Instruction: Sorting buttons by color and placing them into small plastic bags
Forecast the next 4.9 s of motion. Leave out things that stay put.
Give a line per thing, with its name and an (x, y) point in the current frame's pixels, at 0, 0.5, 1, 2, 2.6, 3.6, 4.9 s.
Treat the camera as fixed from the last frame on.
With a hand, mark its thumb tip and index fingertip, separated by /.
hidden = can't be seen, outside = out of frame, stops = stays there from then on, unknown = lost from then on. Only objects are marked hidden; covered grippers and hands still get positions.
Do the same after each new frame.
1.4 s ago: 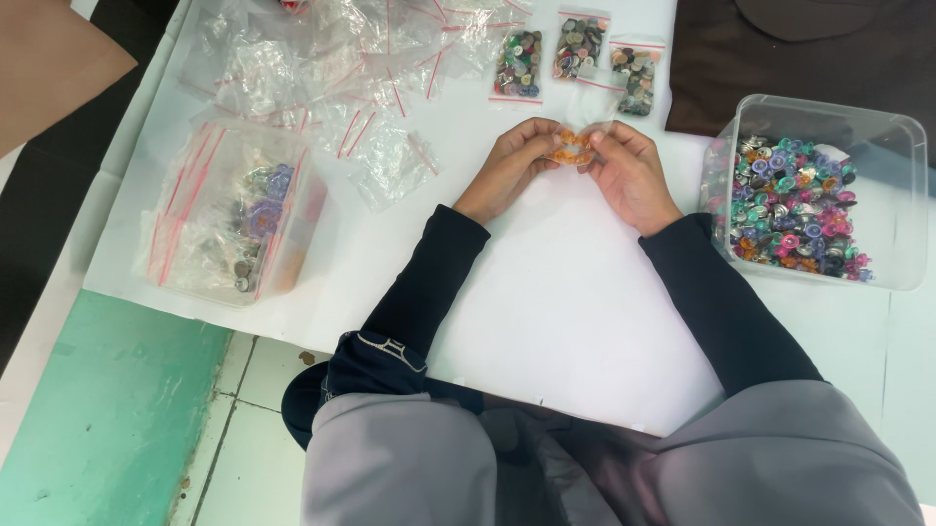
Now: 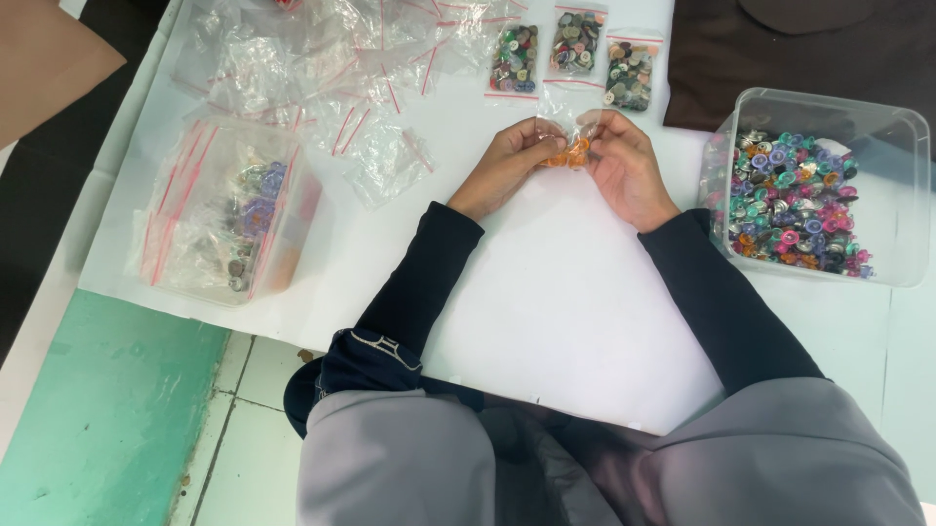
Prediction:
small zip bag of orange buttons: (566, 134) (566, 141) (566, 143) (564, 137) (573, 139) (574, 137) (554, 159)
left hand: (569, 142)/(572, 136) (569, 145)/(574, 136) (571, 163)/(570, 140) (571, 171)/(572, 152) (577, 168)/(576, 149) (562, 153)/(558, 114) (565, 158)/(564, 142)
right hand: (591, 142)/(581, 119) (567, 169)/(570, 114) (581, 148)/(576, 132) (583, 146)/(577, 143) (594, 149)/(589, 136) (585, 148)/(584, 132) (578, 142)/(577, 141)

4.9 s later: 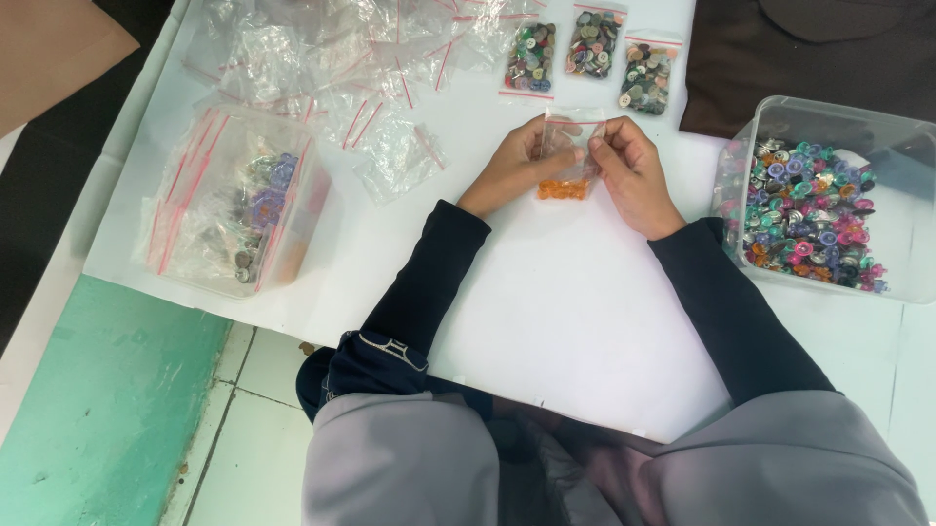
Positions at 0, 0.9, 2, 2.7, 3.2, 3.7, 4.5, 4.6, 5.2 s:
small zip bag of orange buttons: (567, 158) (569, 172) (570, 180) (568, 185) (572, 177) (571, 169) stops
left hand: (578, 157)/(578, 141) (563, 126)/(569, 150) (574, 144)/(574, 152) (576, 144)/(577, 152) (574, 133)/(577, 145) (558, 119)/(559, 140) (549, 109)/(548, 135) (552, 110)/(553, 136) (561, 117)/(555, 142)
right hand: (592, 141)/(591, 140) (603, 134)/(607, 145) (584, 145)/(584, 150) (586, 146)/(587, 153) (595, 133)/(602, 152) (605, 124)/(611, 146) (599, 129)/(598, 140) stops

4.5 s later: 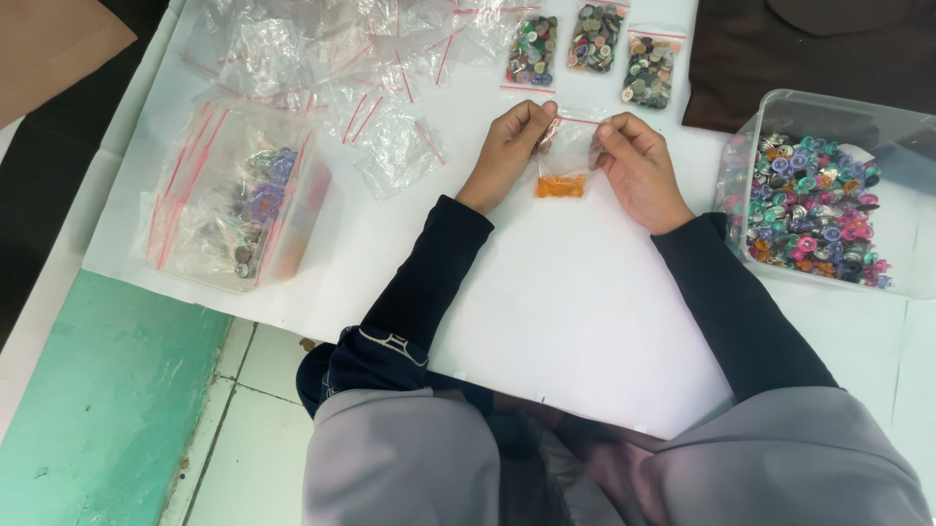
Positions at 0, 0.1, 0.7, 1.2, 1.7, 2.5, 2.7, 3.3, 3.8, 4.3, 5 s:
small zip bag of orange buttons: (567, 159) (570, 160) (571, 164) (564, 138) (582, 132) (531, 169) (499, 202) (159, 216) (140, 191) (187, 171) (232, 159)
left hand: (550, 105)/(549, 132) (553, 106)/(554, 133) (562, 113)/(556, 138) (533, 91)/(563, 119) (570, 146)/(570, 117) (534, 193)/(521, 188) (489, 232)/(483, 222) (119, 267)/(147, 269) (72, 214)/(80, 203) (119, 189)/(93, 177) (194, 180)/(204, 190)
right hand: (601, 126)/(599, 137) (604, 125)/(601, 134) (607, 126)/(606, 137) (592, 140)/(590, 139) (599, 131)/(602, 118) (540, 189)/(547, 173) (509, 215)/(511, 200) (175, 225)/(153, 189) (165, 190)/(135, 168) (215, 161)/(187, 144) (260, 167)/(259, 178)

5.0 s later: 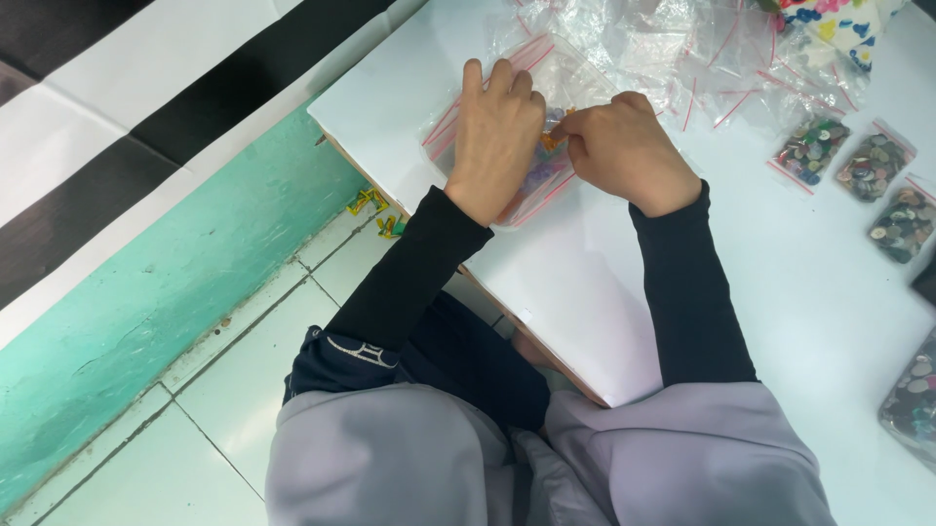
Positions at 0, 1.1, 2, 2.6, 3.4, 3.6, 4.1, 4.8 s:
left hand: (519, 111)/(521, 125) (568, 111)/(580, 80) (764, 299)/(772, 276) outside outside outside outside outside
right hand: (584, 133)/(557, 138) (615, 109)/(599, 94) (798, 303)/(806, 281) outside outside outside outside outside

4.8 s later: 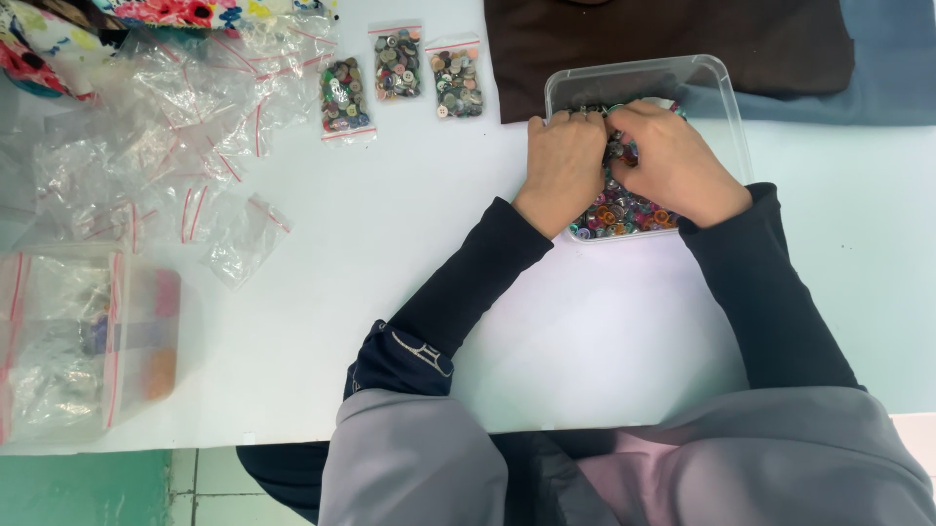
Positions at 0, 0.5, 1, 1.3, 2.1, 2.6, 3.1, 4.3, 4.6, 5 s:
shiny silver button: hidden hidden hidden (617, 119) (631, 105) (629, 106) (628, 106) (522, 204) (499, 195) (473, 185)
shiny silver button: hidden hidden hidden hidden hidden (607, 125) (601, 125) (457, 182) (417, 207) (430, 200)
left hand: (584, 152)/(594, 138) (584, 153)/(589, 141) (579, 154)/(587, 155) (587, 149)/(597, 160) (589, 135)/(606, 134) (595, 141)/(615, 111) (597, 135)/(610, 132) (459, 188)/(450, 183) (411, 216)/(408, 204) (421, 211)/(419, 203)
right hand: (621, 162)/(622, 151) (616, 127)/(620, 120) (623, 163)/(620, 151) (615, 123)/(607, 110) (628, 115)/(635, 105) (626, 124)/(635, 116) (627, 120)/(636, 118) (516, 222)/(515, 210) (455, 235)/(461, 231) (465, 198)/(471, 194)

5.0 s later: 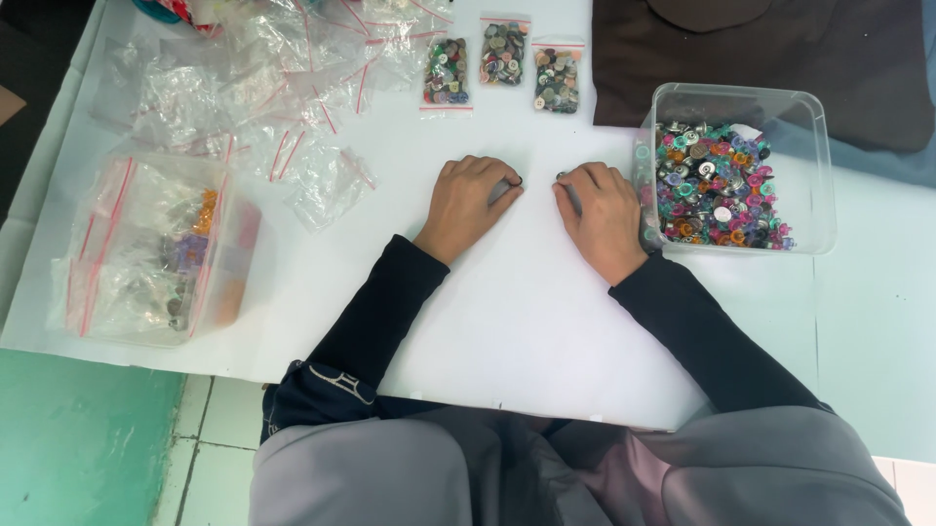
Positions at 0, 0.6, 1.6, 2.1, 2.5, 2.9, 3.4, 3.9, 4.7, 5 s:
left hand: (513, 191)/(514, 183) (521, 186)/(518, 178) (693, 219)/(699, 189) (671, 207)/(679, 174) (675, 181)/(682, 184) (677, 192)/(692, 160) (692, 168)/(716, 138) (726, 166)/(752, 131) (744, 169)/(731, 168) (732, 162)/(714, 161)
right hand: (558, 185)/(564, 183) (563, 187)/(565, 179) (702, 209)/(733, 143) (678, 242)/(694, 175) (694, 211)/(701, 163) (726, 174)/(726, 145) (761, 154)/(760, 119) (793, 153)/(761, 111) (770, 147)/(750, 117) (778, 139)/(775, 112)

